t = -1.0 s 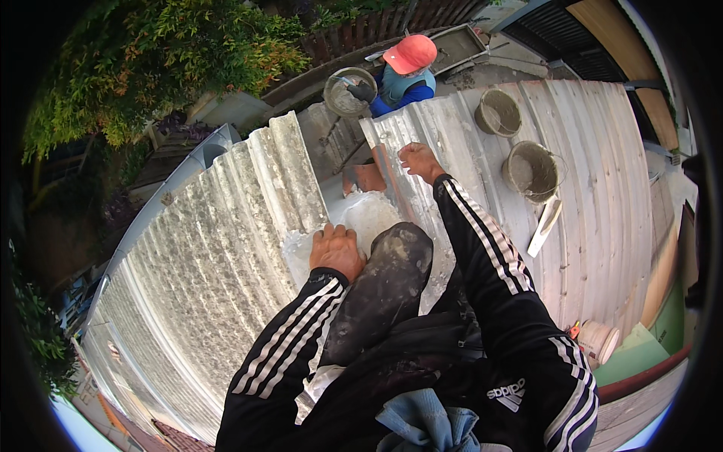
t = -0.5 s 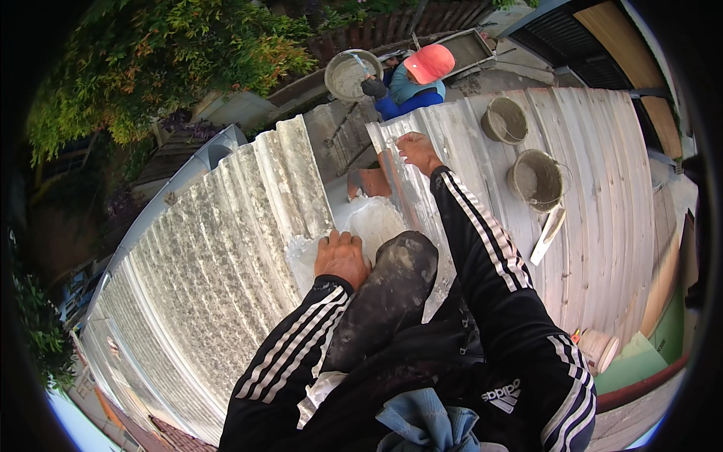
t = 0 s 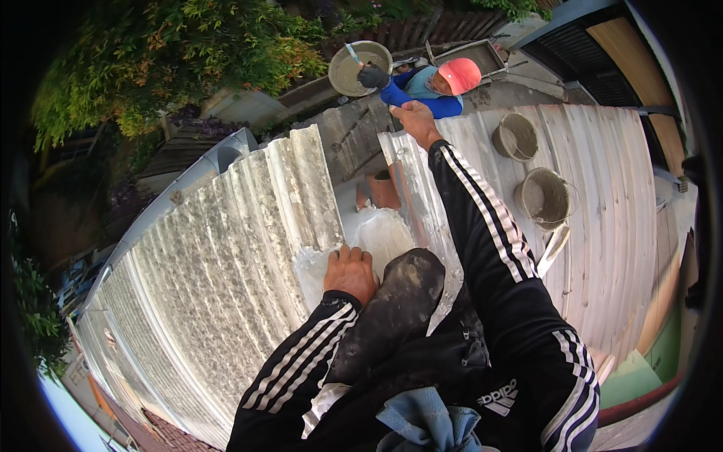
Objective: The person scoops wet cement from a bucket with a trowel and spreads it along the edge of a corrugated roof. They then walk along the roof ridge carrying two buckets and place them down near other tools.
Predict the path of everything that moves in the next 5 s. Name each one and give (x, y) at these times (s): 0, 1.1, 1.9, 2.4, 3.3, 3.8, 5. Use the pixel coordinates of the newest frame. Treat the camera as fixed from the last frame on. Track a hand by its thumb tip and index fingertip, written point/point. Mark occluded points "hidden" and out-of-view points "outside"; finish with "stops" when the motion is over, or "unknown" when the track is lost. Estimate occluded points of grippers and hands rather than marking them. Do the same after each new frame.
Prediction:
cement bucket with blue handle: (359, 69) (389, 115) (563, 348) outside outside outside outside
left hand: (373, 274)/(364, 261) (365, 272)/(359, 262) (351, 249)/(337, 239) (471, 279)/(465, 257) (601, 190)/(583, 160) (567, 334)/(568, 320) (513, 331)/(512, 313)
right hand: (391, 108)/(401, 109) (389, 114)/(399, 115) (575, 362)/(565, 360) outside outside outside outside

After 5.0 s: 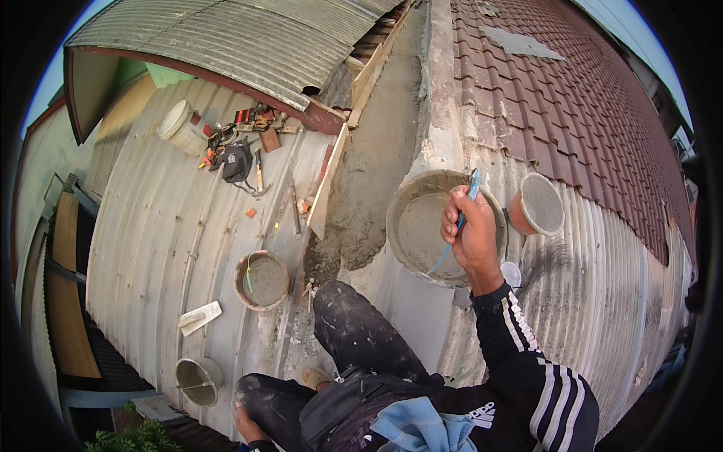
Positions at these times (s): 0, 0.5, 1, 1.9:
left hand: (239, 404)/(239, 397) (284, 357)/(250, 339) (272, 361)/(242, 345) (267, 354)/(240, 339)
right hand: (458, 190)/(459, 194) (462, 200)/(467, 187) (437, 226)/(480, 192) (476, 304)/(498, 304)

